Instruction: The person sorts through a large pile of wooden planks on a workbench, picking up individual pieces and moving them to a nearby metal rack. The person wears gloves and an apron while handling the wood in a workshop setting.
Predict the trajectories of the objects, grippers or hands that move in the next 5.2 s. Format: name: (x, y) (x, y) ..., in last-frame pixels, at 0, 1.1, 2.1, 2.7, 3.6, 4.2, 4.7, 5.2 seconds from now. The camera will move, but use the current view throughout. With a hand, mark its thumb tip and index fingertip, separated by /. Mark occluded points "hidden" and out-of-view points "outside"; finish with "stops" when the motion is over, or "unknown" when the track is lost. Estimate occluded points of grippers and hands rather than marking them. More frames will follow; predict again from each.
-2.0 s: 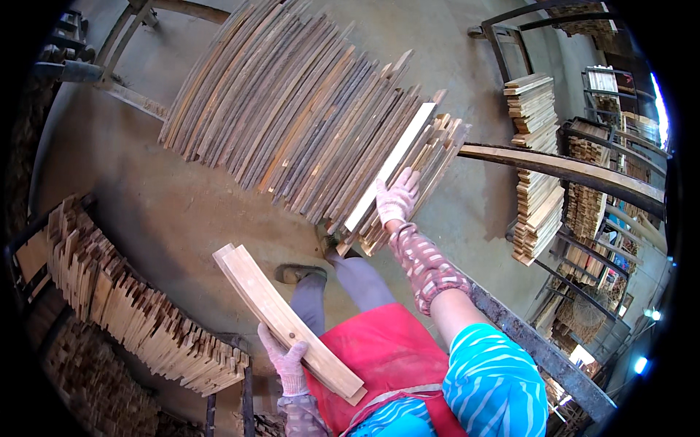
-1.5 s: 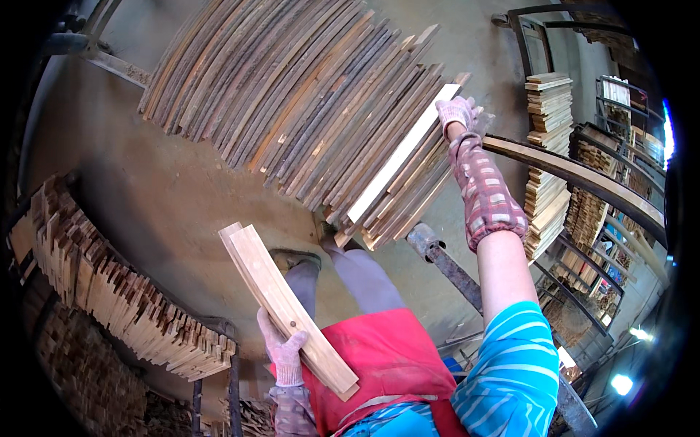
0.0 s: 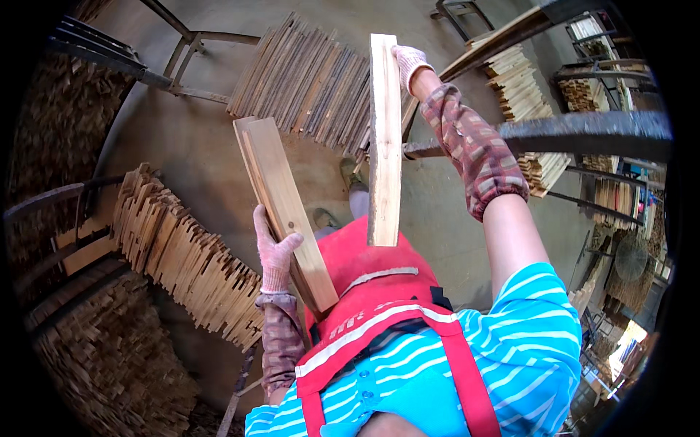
bundle of pale wooden planks: (283, 213) (269, 209) (314, 172) (325, 148) (329, 162) (411, 256) (508, 281) (558, 271)
pale plank with a dark edge: (385, 140) (395, 183) (371, 155) (377, 116) (367, 105) (367, 105) (367, 105) hidden
left hand: (298, 238)/(263, 205) (276, 225)/(250, 191) (322, 185)/(299, 163) (327, 168)/(308, 143) (335, 148)/(313, 142) (405, 253)/(390, 231) (508, 286)/(506, 258) (562, 276)/(559, 262)
right hand: (392, 48)/(390, 55) (394, 96)/(390, 106) (375, 102)/(373, 112) (389, 80)/(399, 71) (331, 157)/(328, 139) (428, 246)/(408, 242) (522, 293)/(512, 273) (554, 276)/(560, 275)

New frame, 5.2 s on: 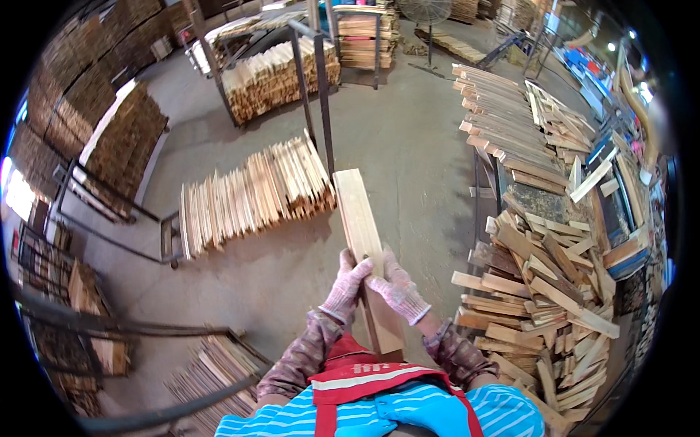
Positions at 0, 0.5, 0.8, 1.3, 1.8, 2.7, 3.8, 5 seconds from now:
bundle of pale wooden planks: (367, 260) (416, 141) (408, 86) (369, 45) (335, 32) (232, 75) (232, 85) (228, 65)
left hand: (369, 261)/(361, 248) (417, 155)/(415, 156) (400, 95)/(408, 105) (355, 52)/(373, 53) (325, 36)/(337, 37) (240, 80)/(226, 81) (239, 90)/(240, 94) (242, 60)/(244, 57)
right hand: (368, 277)/(381, 245) (417, 178)/(432, 168) (417, 109)/(422, 102) (406, 81)/(402, 86) (382, 64)/(379, 68) (323, 64)/(322, 67) (313, 58)/(314, 63) (296, 54)/(298, 59)

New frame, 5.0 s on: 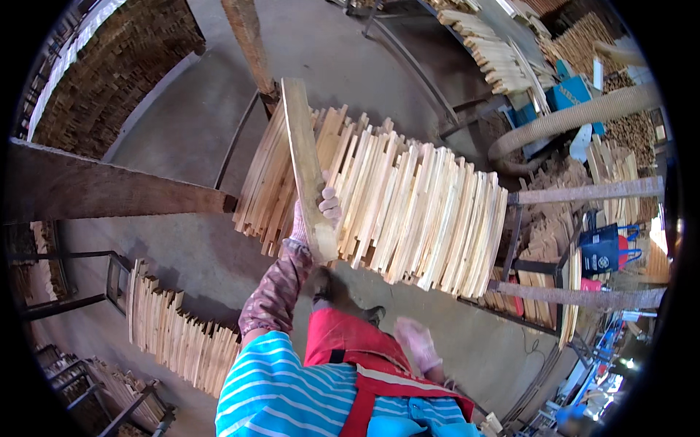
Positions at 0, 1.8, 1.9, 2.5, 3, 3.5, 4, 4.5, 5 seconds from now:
tan wooden plank: (307, 169) (422, 317) (428, 318) (443, 423) outside outside outside outside outside
left hand: (312, 183)/(327, 175) (421, 327)/(423, 325) (425, 328)/(425, 325) (447, 408)/(449, 407) outside outside outside outside outside
right hand: (404, 324)/(399, 321) (416, 362)/(409, 357) (415, 361)/(408, 357) (433, 436)/(433, 433) outside outside outside outside outside

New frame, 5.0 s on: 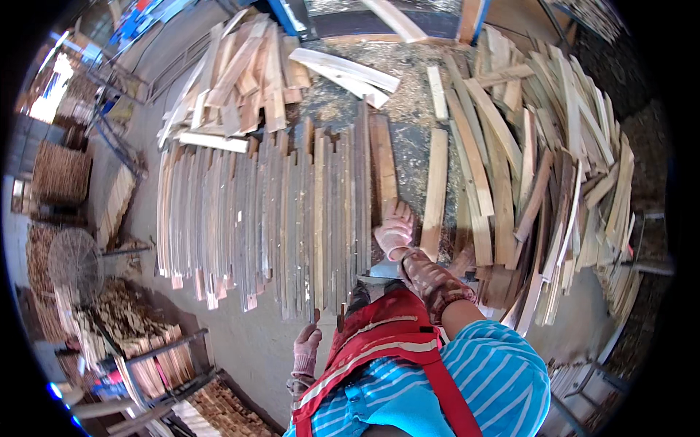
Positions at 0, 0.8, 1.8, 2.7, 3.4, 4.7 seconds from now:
reddish-brown wooden plank: (385, 173) (379, 186) (375, 187) (384, 210) (384, 206) (393, 202)
left hand: (317, 331)/(314, 324) (287, 293)/(275, 293) (324, 201)/(315, 194) (246, 290)/(254, 286) (248, 288)/(256, 278) (266, 284)/(275, 281)
right hand: (382, 219)/(397, 199) (374, 244)/(389, 230) (369, 254)/(368, 249) (380, 253)/(390, 248) (380, 252)/(393, 240) (396, 250)/(399, 246)

